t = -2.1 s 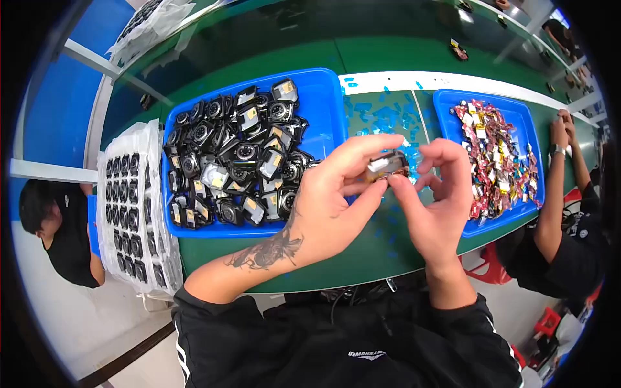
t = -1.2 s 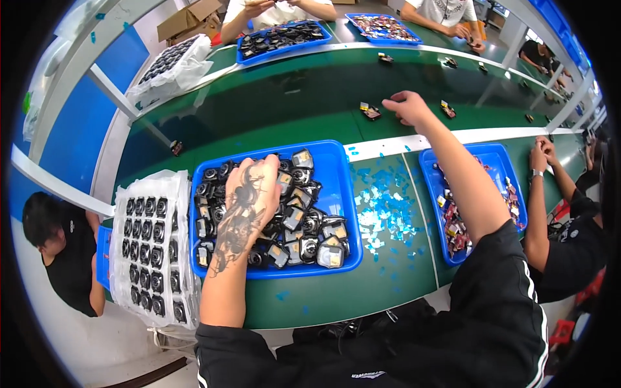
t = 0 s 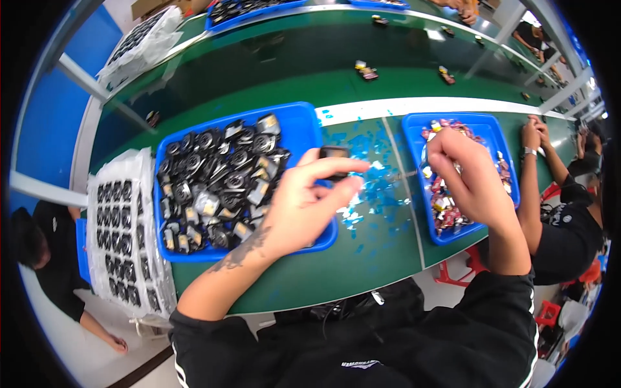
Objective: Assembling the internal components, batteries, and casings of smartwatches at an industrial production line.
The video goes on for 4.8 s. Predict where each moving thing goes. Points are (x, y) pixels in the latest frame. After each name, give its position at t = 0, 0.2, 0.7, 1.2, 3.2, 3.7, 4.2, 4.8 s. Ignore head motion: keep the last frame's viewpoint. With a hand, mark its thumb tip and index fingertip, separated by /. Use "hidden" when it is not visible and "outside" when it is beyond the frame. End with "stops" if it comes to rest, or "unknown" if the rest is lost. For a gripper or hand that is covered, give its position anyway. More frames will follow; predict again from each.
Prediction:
black watch casing: (334, 161) (347, 173) (337, 172) (335, 170) (354, 167) (367, 176) (357, 163) (361, 185)
red circuit board with wired battery: hidden (379, 203) (358, 193) (359, 189) (353, 198) (362, 205) (365, 199) (373, 205)
left hand: (357, 188)/(364, 169) (372, 215)/(375, 191) (367, 199)/(361, 192) (364, 196)/(361, 188) (355, 191)/(356, 153) (356, 197)/(362, 163) (348, 188)/(366, 169) (347, 205)/(360, 191)
right hand: (434, 161)/(433, 158) (396, 185)/(396, 184) (366, 178)/(366, 172) (382, 165)/(381, 159) (364, 183)/(365, 175) (367, 184)/(385, 185) (377, 196)/(379, 181) (381, 204)/(381, 198)

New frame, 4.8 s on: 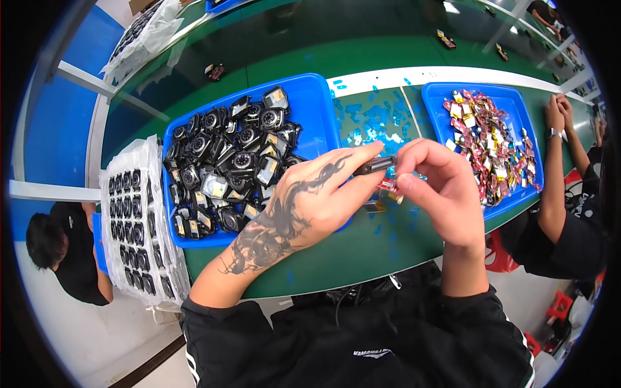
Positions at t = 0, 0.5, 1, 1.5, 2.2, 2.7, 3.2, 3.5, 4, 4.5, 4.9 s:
black watch casing: (375, 165) (373, 155) (364, 162) (320, 30) (372, 37) stops
red circuit board with wired battery: (389, 188) (381, 186) (361, 184) (326, 31) (372, 32) stops
black watch casing frame: hidden hidden hidden hidden hidden (309, 135) (312, 153) (309, 165) (331, 163) (326, 165) (337, 168)
black watch back cover: hidden hidden hidden hidden hidden (312, 134) (315, 153) (308, 162) (338, 161) (424, 148) (396, 147)
left hand: (362, 187)/(376, 171) (380, 185)/(387, 150) (373, 178)/(382, 135) (278, 117)/(275, 102) (276, 124)/(271, 96) (306, 125)/(322, 102) (295, 125)/(309, 138) (279, 135)/(322, 95) (295, 122)/(371, 123) (292, 124)/(358, 130) (301, 124)/(369, 134)
right hand: (400, 186)/(399, 179) (393, 174)/(409, 151) (385, 168)/(398, 134) (365, 44)/(374, 32) (445, 54)/(449, 54) (455, 105)/(466, 102) (376, 173)/(373, 130) (326, 196)/(326, 167) (346, 188)/(351, 160) (449, 167)/(405, 126) (389, 171)/(376, 126)

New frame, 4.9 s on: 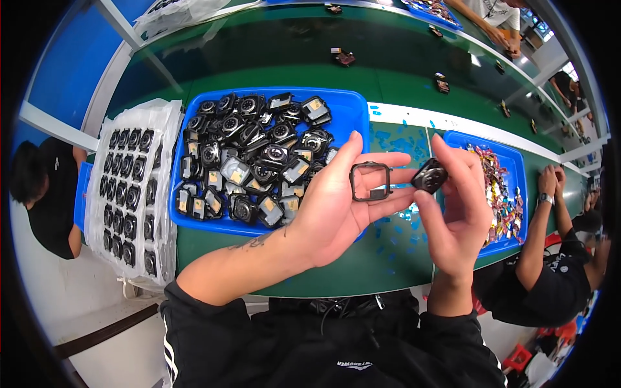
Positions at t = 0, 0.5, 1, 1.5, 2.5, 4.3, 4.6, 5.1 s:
black watch casing frame: (371, 181) (373, 186) (365, 176) (384, 204) (379, 201) (409, 212) (395, 203) (385, 177)
black watch back cover: (430, 177) (420, 190) (412, 200) (386, 204) (380, 201) (408, 213) (393, 205) (385, 177)
left hand: (351, 134)/(404, 159) (364, 145)/(402, 166) (352, 143)/(391, 149) (373, 155)/(410, 182) (366, 152)/(403, 169) (406, 209)/(385, 208) (401, 202)/(399, 185) (383, 168)/(392, 164)
right hand: (416, 195)/(422, 155) (420, 191)/(421, 162) (425, 194)/(430, 157) (388, 198)/(397, 190) (389, 217)/(389, 188) (397, 221)/(404, 196) (400, 206)/(394, 188) (480, 152)/(483, 152)

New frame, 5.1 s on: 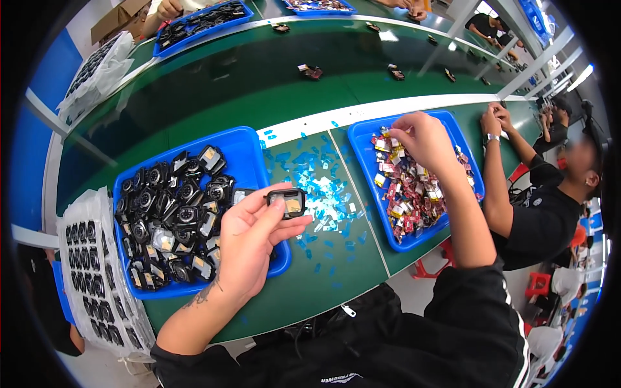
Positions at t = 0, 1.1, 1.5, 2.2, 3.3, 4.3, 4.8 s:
black watch casing frame: (285, 203) (269, 209) (271, 197) (262, 193) (271, 202) (297, 190) (303, 197)
black watch back cover: (285, 203) (269, 209) (271, 197) (262, 193) (271, 202) (297, 190) (303, 197)
red circuit board with wired battery: (386, 134) (308, 227) (298, 219) (295, 203) (290, 210) (303, 224) (301, 229)
left hand: (277, 196)/(290, 186) (279, 196)/(278, 165) (307, 220)/(302, 211) (297, 210)/(295, 200) (273, 201)/(274, 175) (297, 215)/(296, 176) (297, 220)/(298, 183)
right hand: (395, 129)/(399, 127) (329, 202)/(332, 204) (316, 199)/(321, 193) (336, 207)/(327, 198) (314, 205)/(314, 195) (310, 205)/(309, 199) (311, 212)/(320, 208)

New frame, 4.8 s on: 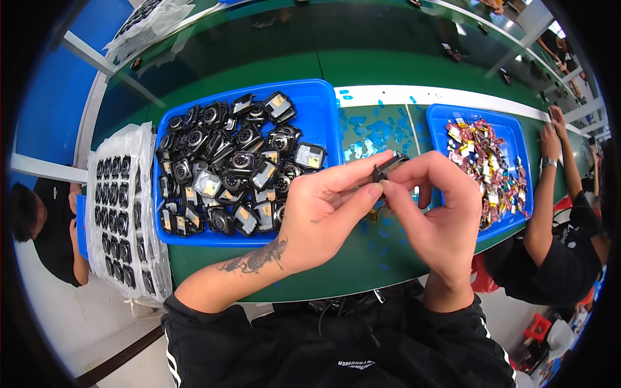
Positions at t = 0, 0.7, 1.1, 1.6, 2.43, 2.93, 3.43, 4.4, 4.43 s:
black watch casing frame: (390, 167) (383, 154) (399, 170) (382, 181) (380, 174) (368, 52) (393, 53) stops
black watch back cover: (390, 167) (383, 154) (399, 170) (382, 181) (380, 174) (368, 52) (393, 53) stops
red circuit board with wired battery: (380, 202) (389, 190) (405, 213) (386, 198) (367, 179) (361, 49) (394, 49) stops
red circuit board with wired battery: hidden hidden hidden hidden hidden hidden hidden (444, 161) (437, 175)
left hand: (374, 190)/(382, 150) (361, 167)/(367, 127) (370, 208)/(403, 188) (366, 206)/(378, 194) (370, 189)/(364, 129) (284, 123)/(287, 98) (287, 121)/(284, 115) (359, 163)/(369, 129) (363, 170)/(375, 139)
right hand: (389, 186)/(401, 183) (399, 206)/(413, 167) (415, 202)/(420, 188) (400, 205)/(411, 190) (382, 184)/(400, 143) (371, 62)/(382, 47) (450, 62)/(450, 65) (473, 168)/(472, 160) (466, 173)/(463, 165)

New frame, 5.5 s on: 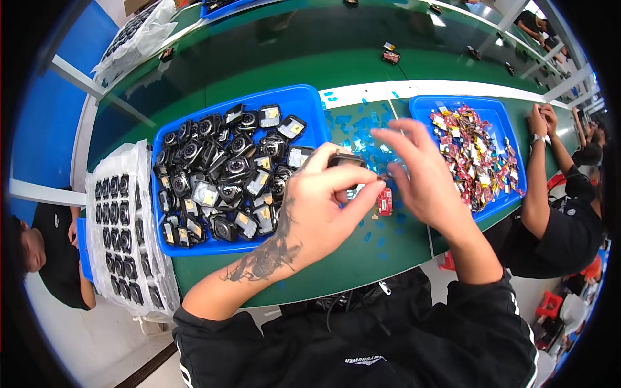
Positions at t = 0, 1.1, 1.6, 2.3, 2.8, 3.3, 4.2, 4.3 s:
black watch casing: (346, 163) (366, 152) (373, 156) (361, 144) (366, 161) (355, 175) (365, 158) (365, 158)
red circuit board with wired battery: (384, 201) (369, 184) (371, 187) (379, 170) (383, 190) (373, 185) (370, 175) (371, 174)
left hand: (372, 192)/(372, 181) (363, 179)/(363, 132) (362, 185)/(371, 137) (350, 165)/(356, 124) (365, 191)/(381, 168) (365, 196)/(368, 182) (365, 183)/(367, 130) (365, 183)/(366, 130)
right hand: (396, 152)/(390, 141) (374, 168)/(376, 161) (376, 172)/(386, 170) (385, 186)/(390, 159) (398, 180)/(393, 178) (387, 183)/(388, 170) (383, 175)/(404, 168) (385, 174)/(406, 166)

